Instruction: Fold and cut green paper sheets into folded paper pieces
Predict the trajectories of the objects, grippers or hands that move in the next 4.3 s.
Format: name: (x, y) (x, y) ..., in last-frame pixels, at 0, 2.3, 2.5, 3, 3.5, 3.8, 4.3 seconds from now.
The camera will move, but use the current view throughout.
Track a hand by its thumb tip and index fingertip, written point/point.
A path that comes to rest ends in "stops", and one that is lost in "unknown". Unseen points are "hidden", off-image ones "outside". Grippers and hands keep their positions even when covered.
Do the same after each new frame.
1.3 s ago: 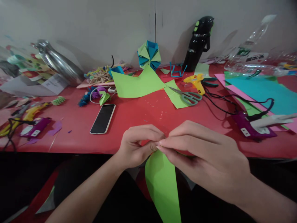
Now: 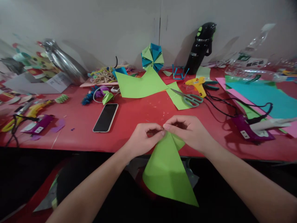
green paper sheet with pointed tip: (167, 168) (187, 102) (158, 92) (168, 116) (167, 118) (167, 118) (170, 119)
left hand: (167, 132)/(165, 137) (160, 124)/(161, 118) (156, 117)/(153, 111) (166, 127)/(163, 118) (155, 117)/(152, 107) (157, 121)/(153, 107) (160, 126)/(155, 110)

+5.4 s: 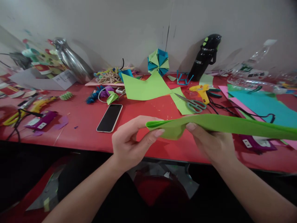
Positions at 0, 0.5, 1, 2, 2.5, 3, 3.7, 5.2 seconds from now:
green paper sheet with pointed tip: (195, 124) (187, 119) (186, 118) (182, 122) (176, 124) (176, 127) (176, 126) (174, 129)
left hand: (161, 131)/(162, 124) (159, 125)/(157, 119) (159, 124)/(156, 120) (155, 120)/(153, 127) (155, 117)/(153, 118) (154, 119)/(151, 121) (156, 119)/(150, 122) (161, 125)/(158, 121)

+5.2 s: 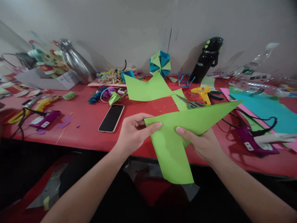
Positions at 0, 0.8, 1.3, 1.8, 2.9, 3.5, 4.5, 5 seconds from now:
green paper sheet with pointed tip: (175, 130) (176, 130) (176, 130) (176, 130) (179, 129) (180, 124) (188, 111) (192, 109)
left hand: (162, 126)/(159, 122) (162, 124)/(158, 122) (163, 125)/(158, 122) (164, 126)/(159, 122) (160, 118)/(162, 121) (167, 120)/(165, 130) (170, 123)/(167, 131) (174, 127)/(169, 128)
right hand: (178, 130)/(177, 120) (182, 125)/(181, 120) (182, 124)/(181, 119) (181, 125)/(180, 119) (183, 122)/(186, 115) (185, 114)/(189, 111) (199, 103)/(202, 101) (203, 100)/(208, 99)

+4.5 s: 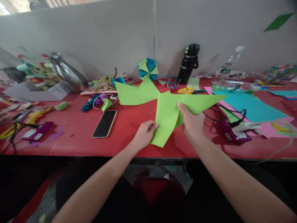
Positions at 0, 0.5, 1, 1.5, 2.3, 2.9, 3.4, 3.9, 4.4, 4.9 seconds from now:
green paper sheet with pointed tip: (173, 111) (176, 109) (163, 110) (160, 140) (156, 147) (174, 127) (175, 122) (173, 144) (159, 136) (156, 119)
left hand: (159, 124)/(156, 131) (162, 126)/(158, 128) (142, 119)/(141, 122) (150, 128)/(151, 129) (153, 130)/(155, 133) (138, 125)/(139, 128) (142, 111)/(143, 103) (156, 122)/(157, 126) (138, 117)/(141, 120) (134, 112)/(134, 114)
right hand: (180, 103)/(184, 102) (183, 100)/(189, 99) (203, 91)/(201, 90) (162, 123)/(162, 128) (159, 127)/(159, 130) (182, 110)/(182, 110) (184, 107)/(185, 106) (166, 124)/(164, 126) (177, 125)/(177, 128) (169, 123)/(169, 125)

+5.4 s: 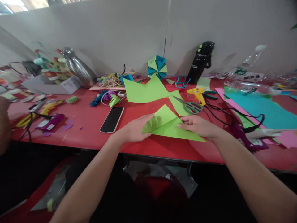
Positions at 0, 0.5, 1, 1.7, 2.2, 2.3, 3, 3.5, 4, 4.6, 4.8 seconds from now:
green paper sheet with pointed tip: (168, 124) (163, 129) (166, 145) (167, 144) (163, 135) (162, 133) (163, 124) stops
left hand: (151, 134)/(155, 115) (145, 124)/(145, 115) (155, 131)/(161, 126) (156, 131)/(163, 123) (151, 125)/(157, 118) (150, 123)/(155, 116) (156, 123)/(157, 114) (156, 123)/(157, 115) (154, 123)/(155, 118) (156, 124)/(156, 117) (156, 124)/(156, 117)
right hand: (176, 126)/(174, 127) (185, 126)/(187, 126) (180, 124)/(187, 129) (180, 127)/(191, 132) (195, 113)/(197, 113) (195, 108)/(195, 108) (183, 120)/(184, 119) (188, 118)/(190, 117) (180, 119)/(181, 122) (178, 124)/(181, 128) (175, 121)/(178, 127)

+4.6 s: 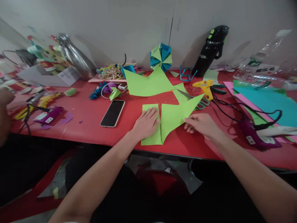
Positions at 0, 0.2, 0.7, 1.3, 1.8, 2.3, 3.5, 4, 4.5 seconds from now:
green paper sheet with pointed tip: (170, 118) (168, 118) (165, 113) (171, 113) (170, 111) (169, 110) (199, 152) (185, 119) (165, 112)
green rectangular paper strip: hidden hidden hidden (148, 109) (147, 108) (146, 108) (138, 104) stops
left hand: (159, 119)/(159, 112) (159, 119)/(159, 111) (157, 122)/(158, 116) (157, 123)/(156, 113) (157, 121)/(158, 116) (156, 126)/(155, 114) (180, 139)/(181, 130) (164, 112)/(161, 114) (154, 113)/(154, 108)
right hand: (182, 119)/(185, 124) (180, 116)/(183, 122) (172, 115)/(175, 120) (174, 120)/(178, 125) (170, 120)/(172, 126) (168, 124)/(170, 129) (205, 127)/(212, 131) (198, 103)/(197, 103) unknown

